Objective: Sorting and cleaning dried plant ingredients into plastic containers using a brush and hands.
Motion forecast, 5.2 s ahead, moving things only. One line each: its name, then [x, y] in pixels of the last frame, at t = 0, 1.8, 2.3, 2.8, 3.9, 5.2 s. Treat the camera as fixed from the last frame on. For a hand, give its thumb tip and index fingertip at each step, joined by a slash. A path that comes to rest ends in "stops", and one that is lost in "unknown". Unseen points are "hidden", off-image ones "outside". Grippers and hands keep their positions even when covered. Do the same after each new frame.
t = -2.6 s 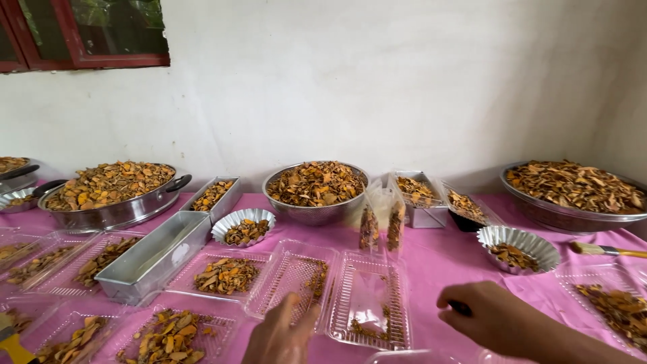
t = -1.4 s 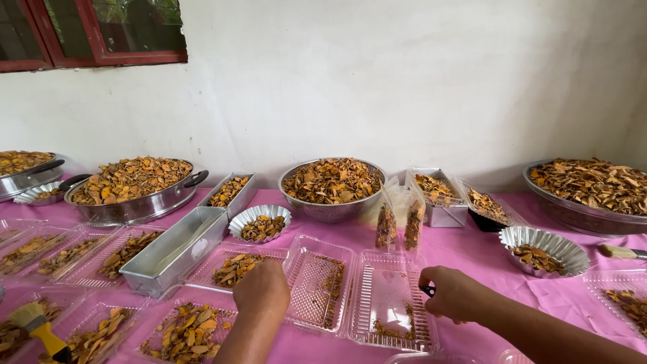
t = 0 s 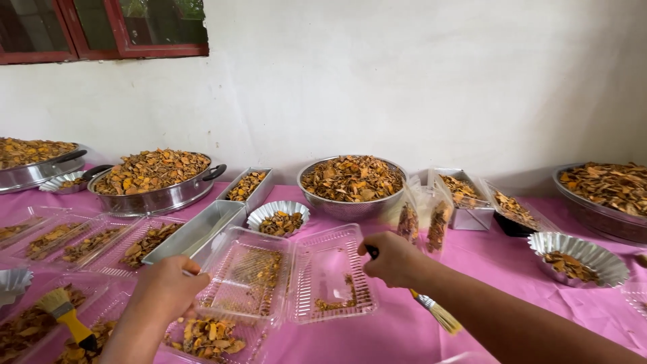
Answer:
yellow-handled paintbrush: [414, 293] hidden hidden outside [605, 298] [479, 319]
nearly empty ribbed clear clamshell container: [285, 278] [253, 268] stops
clear clamshell container of dried slices: [475, 360] hidden outside [463, 349] [469, 330] [469, 330]

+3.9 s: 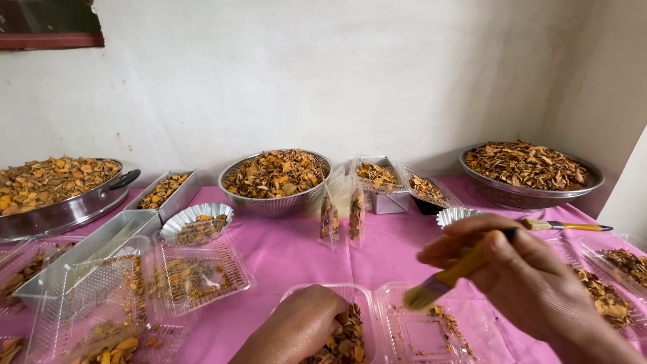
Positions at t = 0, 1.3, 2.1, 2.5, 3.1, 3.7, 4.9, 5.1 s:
yellow-handled paintbrush: [460, 269] [386, 300] [452, 244] [453, 237] [437, 257] [423, 267] [439, 256] [446, 244]
dried plant slice: hidden [315, 275] [340, 273] hidden hidden hidden hidden hidden
dried plant slice: hidden hidden hidden hidden hidden [340, 289] [368, 293] [410, 328]
left hand: [339, 330]/[367, 312] [327, 283]/[330, 259] [350, 283]/[353, 260] [393, 303]/[407, 300] [338, 322]/[344, 331] [339, 289]/[343, 291] [363, 295]/[367, 292] [406, 334]/[402, 333]
right hand: [493, 236]/[446, 234] [386, 298]/[384, 298] [451, 233]/[441, 242] [455, 222]/[448, 228] [438, 241]/[431, 254] [426, 268]/[411, 265] [440, 244]/[434, 250] [447, 230]/[441, 234]

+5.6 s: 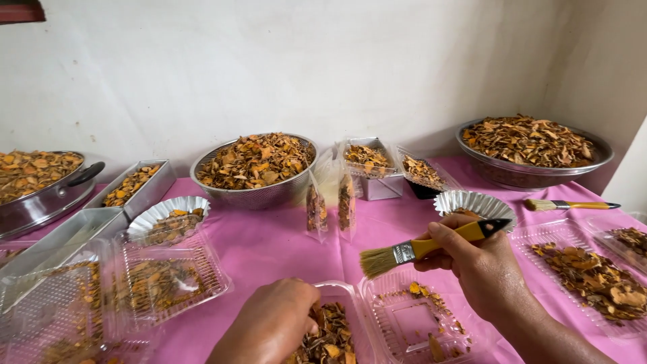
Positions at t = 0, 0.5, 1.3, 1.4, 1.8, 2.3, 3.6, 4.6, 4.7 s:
yellow-handled paintbrush: [433, 246] [427, 253] [418, 277] [430, 255] [457, 222] [414, 264] [422, 265] stops
dried plant slice: hidden hidden [330, 264] [333, 265] [400, 321] hidden hidden hidden hidden
left hand: [313, 328]/[311, 324] [326, 308]/[318, 321] [329, 271]/[334, 275] [333, 272]/[336, 276] [399, 324]/[396, 323] [302, 344]/[304, 345] [302, 320]/[316, 322] [299, 316]/[308, 321] [307, 302]/[312, 310]
right hand: [433, 226]/[431, 235] [426, 235]/[423, 244] [420, 262]/[407, 269] [424, 258]/[408, 259] [462, 205]/[453, 211] [400, 262]/[397, 266] [410, 256]/[406, 258] [413, 257]/[409, 261] [416, 255]/[410, 261]

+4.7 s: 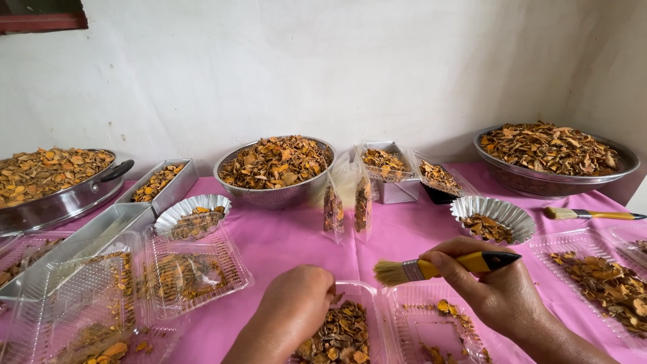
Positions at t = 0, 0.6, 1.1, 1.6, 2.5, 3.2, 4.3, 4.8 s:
yellow-handled paintbrush: [443, 266] [441, 273] [472, 237] [466, 244] [456, 248] [454, 262] [437, 316] [484, 238]
dried plant slice: [337, 297] [345, 263] hidden hidden hidden hidden hidden hidden
dried plant slice: hidden hidden hidden hidden hidden [373, 282] [361, 272] [368, 268]
left hand: [325, 299]/[329, 306] [344, 266]/[349, 263] [415, 326]/[415, 325] [323, 346]/[335, 347] [300, 345]/[308, 327] [371, 281]/[372, 279] [357, 271]/[362, 268] [365, 270]/[369, 261]
right hand: [434, 256]/[428, 262] [436, 271]/[422, 268] [473, 219]/[466, 224] [465, 225]/[458, 228] [454, 232]/[445, 242] [449, 257]/[435, 262] [423, 310]/[411, 314] [495, 236]/[477, 238]

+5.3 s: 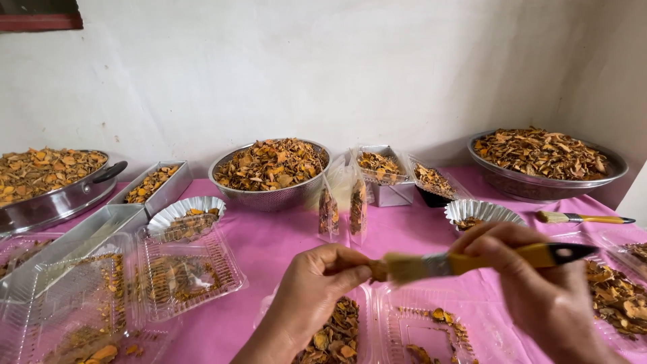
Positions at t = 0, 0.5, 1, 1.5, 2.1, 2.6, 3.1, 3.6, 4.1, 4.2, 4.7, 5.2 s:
yellow-handled paintbrush: [483, 260] [442, 278] [444, 269] [446, 267] [463, 263] [431, 290] [444, 258] [479, 228] [466, 238] [466, 239] [462, 242] [458, 245]
dried plant slice: hidden hidden hidden hidden [345, 269] [347, 259] [350, 255] hidden hidden hidden hidden hidden
left hand: [370, 276]/[374, 269] [397, 327]/[403, 322] [310, 342]/[316, 349] [355, 357]/outside [347, 269]/[346, 277] [343, 259]/[349, 255] [344, 259]/[345, 249] [414, 318]/[406, 317] [336, 363]/[361, 350] outside/[357, 359] [342, 310]/[360, 317] [307, 348]/[339, 344]
right hand: [481, 245]/[465, 259] [435, 295]/[408, 284] [436, 286]/[407, 272] [444, 273]/[412, 260] [466, 261]/[446, 260] [428, 275]/[413, 286] [454, 246]/[446, 253] [483, 216]/[468, 222] [470, 224]/[468, 233] [469, 225]/[468, 234] [463, 228]/[461, 234] [459, 230]/[458, 236]

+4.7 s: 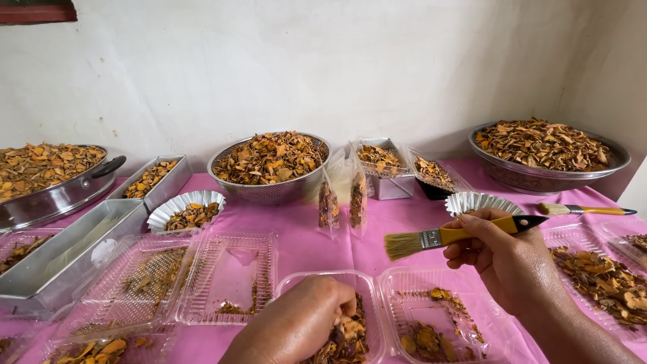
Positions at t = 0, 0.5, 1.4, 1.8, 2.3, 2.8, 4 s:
yellow-handled paintbrush: [463, 234] [458, 236] [457, 240] [442, 271] [416, 294] [451, 263] [470, 231]
dried plant slice: hidden hidden hidden [344, 279] [334, 271] [353, 263] hidden
left hand: [343, 302]/[361, 309] [308, 340]/[339, 336] [346, 343]/[348, 344] [342, 286]/[347, 289] [342, 274]/[351, 280] [349, 273]/[355, 266] outside
right hand: [463, 219]/[461, 225] [460, 222]/[459, 227] [456, 225]/[452, 234] [441, 275]/[424, 272] [415, 300]/[401, 295] [446, 262]/[433, 264] [465, 217]/[453, 227]

